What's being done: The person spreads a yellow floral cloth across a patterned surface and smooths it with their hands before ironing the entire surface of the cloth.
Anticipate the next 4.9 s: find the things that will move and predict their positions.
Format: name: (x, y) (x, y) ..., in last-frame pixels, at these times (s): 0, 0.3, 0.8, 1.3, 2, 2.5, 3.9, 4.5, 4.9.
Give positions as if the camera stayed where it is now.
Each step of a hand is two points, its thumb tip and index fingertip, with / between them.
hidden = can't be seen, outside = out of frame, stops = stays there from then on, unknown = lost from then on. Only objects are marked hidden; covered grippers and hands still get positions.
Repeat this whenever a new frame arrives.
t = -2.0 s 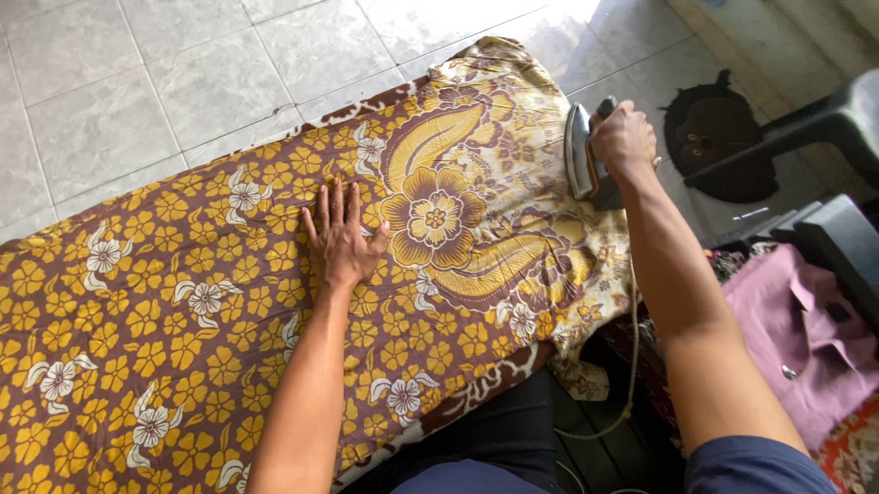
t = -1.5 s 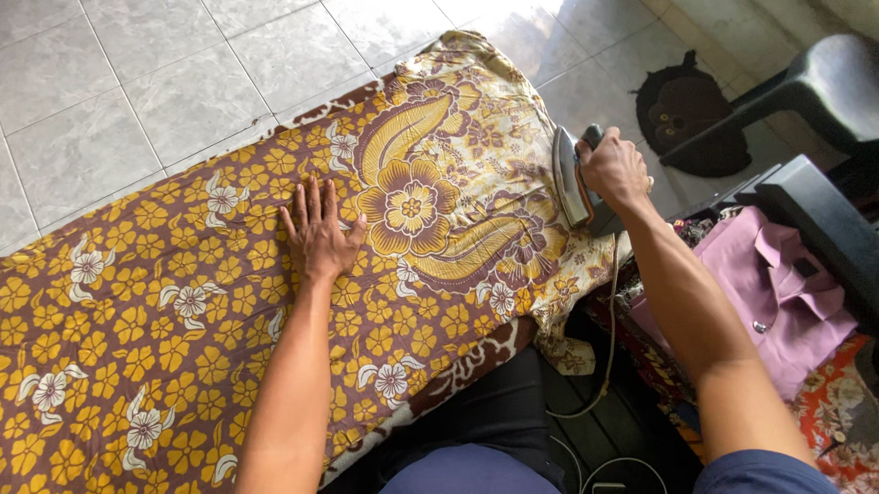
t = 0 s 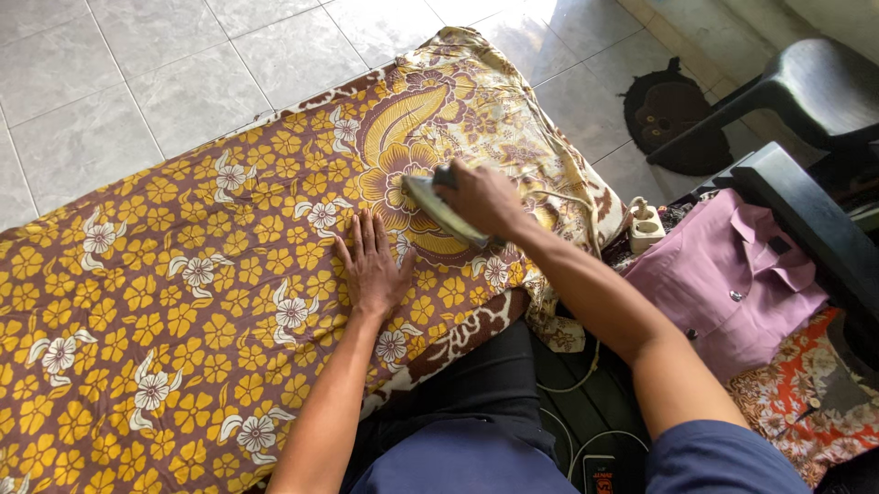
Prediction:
clothes iron with dark handle: (450, 209) (483, 193) (563, 170) (583, 208) (585, 215) (560, 211) (515, 215) (503, 279) (331, 405)
left hand: (415, 248)/(373, 215) (413, 248)/(375, 215) (412, 248)/(375, 214) (412, 245)/(375, 210) (412, 242)/(375, 209) (412, 242)/(375, 209) (438, 318)/(388, 268) (362, 340)/(323, 305) (198, 446)/(142, 446)
right hand: (439, 184)/(458, 180) (472, 169)/(489, 164) (560, 137)/(580, 138) (585, 178)/(605, 183) (592, 183)/(610, 190) (549, 187)/(567, 185) (496, 187)/(511, 193) (484, 270)/(496, 262) (298, 429)/(322, 385)

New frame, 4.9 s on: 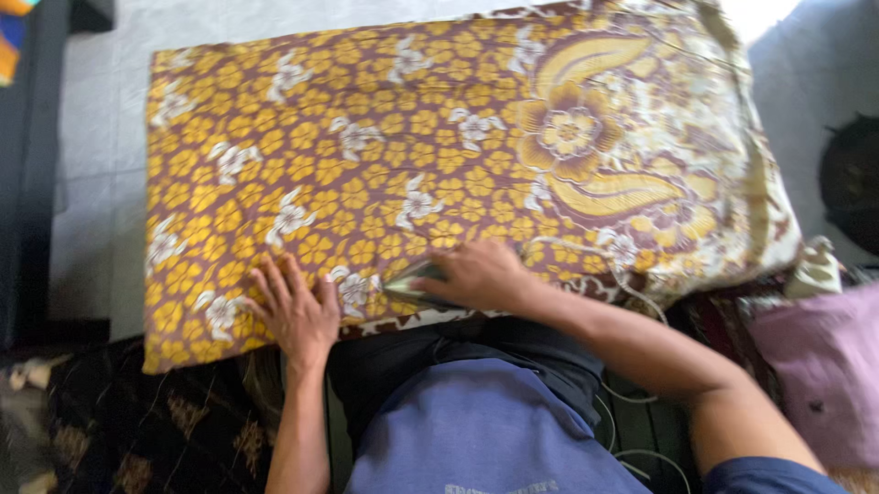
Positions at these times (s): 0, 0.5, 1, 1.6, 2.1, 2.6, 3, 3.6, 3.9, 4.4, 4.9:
clothes iron with dark handle: (442, 285) (460, 273) (360, 282) (311, 308) (234, 294) (242, 321) (249, 310) (480, 277) (363, 250) (362, 235) (469, 226)
left hand: (322, 272)/(282, 253) (270, 294)/(209, 287) (186, 315)/(145, 307) (170, 321)/(144, 301) (164, 330)/(148, 307) (116, 361)/(131, 315) (155, 334)/(129, 318) (200, 295)/(153, 292) (232, 276)/(180, 277) (244, 278)/(187, 277) (242, 271)/(181, 271)
right hand: (415, 288)/(437, 268) (441, 258)/(475, 261) (337, 269)/(365, 256) (276, 315)/(309, 289) (175, 299)/(217, 274) (188, 344)/(219, 312) (202, 331)/(219, 292) (465, 264)/(488, 253) (329, 244)/(355, 227) (327, 235)/(344, 212) (452, 223)/(470, 209)

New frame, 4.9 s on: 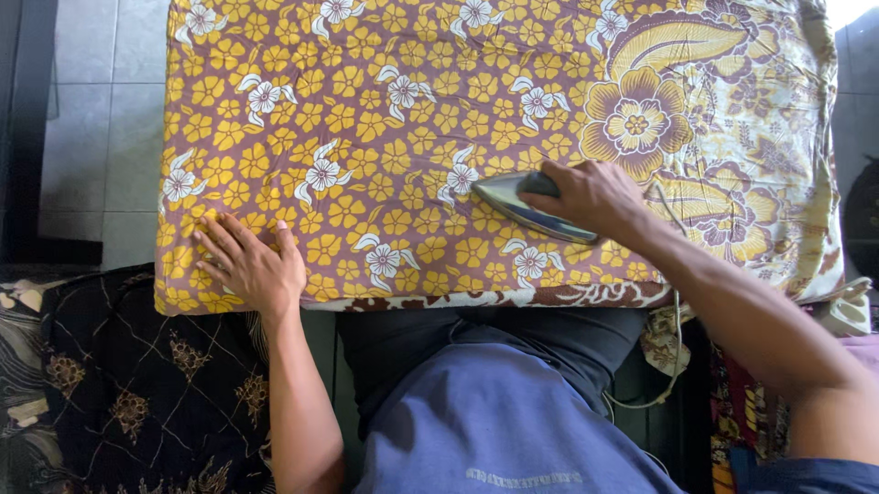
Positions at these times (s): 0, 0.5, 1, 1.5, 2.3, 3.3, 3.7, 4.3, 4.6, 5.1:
clothes iron with dark handle: (538, 204) (320, 170) (372, 208) (592, 214) (292, 183) (514, 169) (336, 132) (377, 127) (512, 122) (546, 97)
left hand: (282, 222)/(216, 213) (261, 227)/(213, 214) (266, 222)/(211, 215) (279, 210)/(219, 194) (244, 207)/(206, 191) (261, 174)/(216, 155) (258, 179)/(217, 156) (271, 176)/(220, 154) (275, 177)/(220, 158) (348, 113)/(301, 84)
right hand: (522, 199)/(541, 185) (274, 163)/(295, 143) (339, 218)/(349, 195) (574, 211)/(603, 203) (250, 178)/(270, 152) (501, 143)/(532, 137) (305, 107)/(329, 81) (346, 103)/(365, 81) (498, 93)/(522, 84) (547, 60)/(553, 68)

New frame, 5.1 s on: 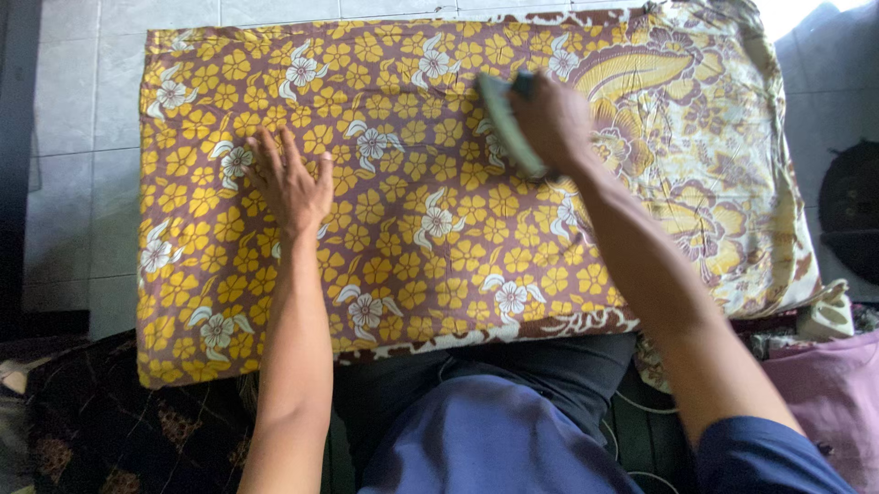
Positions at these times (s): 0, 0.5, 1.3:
clothes iron with dark handle: (516, 125) (356, 83) (561, 72)
right hand: (514, 91)/(520, 98) (332, 54)/(358, 45) (561, 38)/(580, 38)

